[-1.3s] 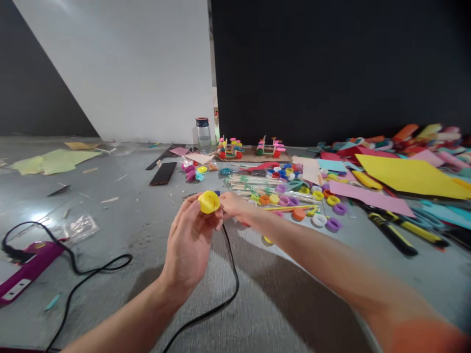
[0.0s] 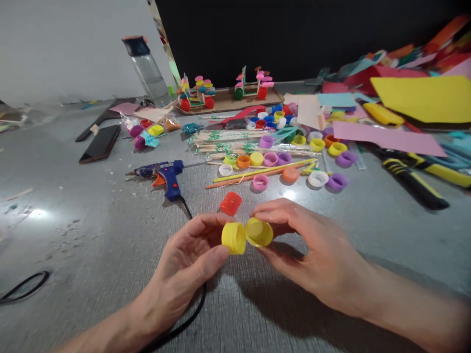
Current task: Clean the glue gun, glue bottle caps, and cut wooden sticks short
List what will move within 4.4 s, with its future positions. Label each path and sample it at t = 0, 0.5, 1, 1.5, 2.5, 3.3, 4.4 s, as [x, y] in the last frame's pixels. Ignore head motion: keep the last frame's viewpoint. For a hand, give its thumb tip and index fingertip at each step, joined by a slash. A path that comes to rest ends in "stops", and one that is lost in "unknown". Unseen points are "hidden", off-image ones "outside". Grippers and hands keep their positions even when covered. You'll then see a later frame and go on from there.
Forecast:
yellow bottle cap: [233, 237] [237, 236] [238, 240] [241, 242] [243, 229] [241, 220] [238, 221]
yellow bottle cap: [259, 232] [260, 237] [261, 243] [259, 244] [258, 231] [256, 219] [253, 220]
left hand: [230, 244]/[233, 225] [236, 243]/[238, 224] [239, 248]/[238, 224] [240, 253]/[240, 227] [246, 236]/[247, 219] [244, 231]/[241, 210] [240, 224]/[241, 215]
right hand: [262, 245]/[258, 232] [263, 246]/[255, 233] [261, 256]/[256, 236] [260, 258]/[252, 239] [258, 243]/[256, 227] [252, 231]/[253, 216] [252, 233]/[246, 213]

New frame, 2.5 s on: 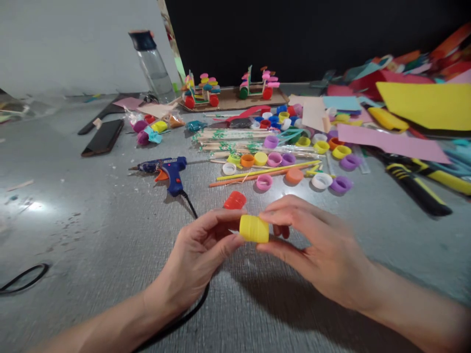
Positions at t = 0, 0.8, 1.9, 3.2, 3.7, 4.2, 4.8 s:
yellow bottle cap: [247, 227] [246, 219] [242, 220] [240, 221] [240, 215] [240, 212] [256, 192]
yellow bottle cap: [261, 230] [259, 219] [254, 219] [251, 221] [251, 215] [251, 213] [266, 194]
left hand: [250, 235]/[252, 218] [247, 230]/[245, 209] [244, 223]/[246, 214] [243, 221]/[245, 223] [242, 219]/[245, 211] [240, 217]/[242, 205] [228, 211]/[227, 221]
right hand: [262, 242]/[261, 226] [255, 230]/[258, 215] [256, 232]/[250, 212] [254, 229]/[251, 223] [251, 226]/[250, 219] [251, 220]/[252, 223] [270, 199]/[265, 191]

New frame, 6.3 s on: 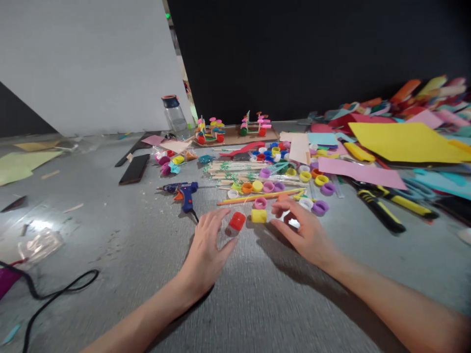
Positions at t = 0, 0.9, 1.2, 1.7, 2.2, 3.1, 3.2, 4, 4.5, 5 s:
yellow bottle cap: [255, 216] [251, 225] [250, 229] [252, 228] [272, 221] [275, 225] [274, 223] [248, 226] stops
yellow bottle cap: [263, 216] [258, 224] [256, 228] [258, 227] [279, 219] [282, 224] [281, 223] [255, 226] stops
left hand: [233, 235]/[235, 213] [238, 229]/[241, 216] [242, 234]/[244, 224] [244, 238]/[246, 226] [238, 226]/[238, 221] [243, 231]/[242, 213] [244, 240]/[244, 215] [233, 210]/[236, 204] [239, 179]/[236, 183] [232, 176]/[233, 169]
right hand: [273, 218]/[271, 210] [263, 232]/[254, 215] [256, 237]/[251, 226] [256, 236]/[252, 225] [275, 228]/[269, 217] [278, 221]/[273, 208] [279, 232]/[273, 218] [257, 206]/[260, 201] [253, 191]/[252, 186] [272, 188]/[276, 188]

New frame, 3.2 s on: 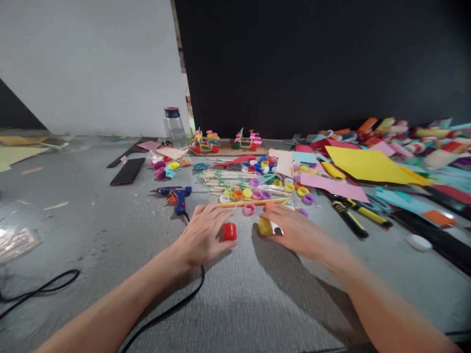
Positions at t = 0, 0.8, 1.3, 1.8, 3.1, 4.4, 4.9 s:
yellow bottle cap: [262, 227] [238, 229] [238, 229] [238, 229] [238, 229] [247, 216] [241, 200]
yellow bottle cap: [269, 227] [245, 228] [245, 228] [245, 228] [245, 228] [253, 216] [248, 201]
red joined bottle caps: [230, 231] [227, 231] [227, 231] [227, 231] [227, 231] [225, 225] [224, 218]
wooden stick: hidden hidden hidden hidden hidden [238, 208] [235, 188]
left hand: [234, 242]/[236, 218] [226, 213]/[229, 207] [232, 186]/[229, 190] [226, 183]/[227, 177] [229, 188]/[227, 189] [226, 230]/[221, 230] [219, 207]/[223, 218]
right hand: [266, 235]/[261, 223] [248, 212]/[250, 207] [245, 198]/[244, 194] [262, 196]/[265, 197] [254, 203]/[256, 200] [252, 229]/[251, 223] [259, 224]/[256, 224]

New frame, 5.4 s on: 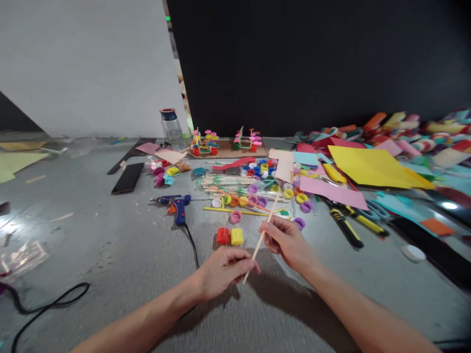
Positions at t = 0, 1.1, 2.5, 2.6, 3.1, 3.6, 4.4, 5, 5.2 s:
red joined bottle caps: [223, 235] [223, 235] [223, 235] [222, 235] [220, 233] [222, 220] stops
wooden stick: [261, 238] [264, 224] [254, 204] [227, 175] [248, 211] [234, 185] [269, 199] [268, 207] [264, 212]
left hand: [260, 260]/[258, 275] [267, 248]/[263, 259] [259, 244]/[259, 255] [239, 222]/[242, 231] [224, 241]/[224, 234] [225, 217]/[222, 209] [257, 219]/[249, 225] [279, 227]/[266, 235] [275, 232]/[263, 239]
right hand: [261, 222]/[262, 234] [262, 219]/[267, 234] [262, 226]/[256, 236] [248, 240]/[244, 229] [242, 241]/[236, 229] [255, 227]/[252, 219] [343, 221]/[355, 214] [360, 233]/[352, 215] [365, 238]/[354, 222]

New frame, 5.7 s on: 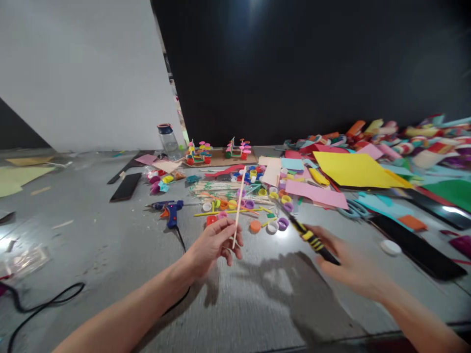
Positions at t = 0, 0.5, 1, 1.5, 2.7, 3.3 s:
wooden stick: [239, 208] [227, 206] [231, 209] [231, 213] [201, 176] [159, 160]
black and yellow snips: [311, 238] [257, 236] [256, 241] [258, 247] [250, 265] [248, 265]
left hand: [242, 224]/[240, 231] [225, 223]/[225, 232] [224, 226]/[225, 235] [227, 226]/[225, 240] [209, 204]/[208, 211] [186, 190]/[185, 191]
right hand: [317, 254]/[304, 227] [266, 254]/[250, 229] [263, 260]/[251, 237] [265, 266]/[252, 240] [272, 282]/[255, 250] [264, 286]/[252, 247]

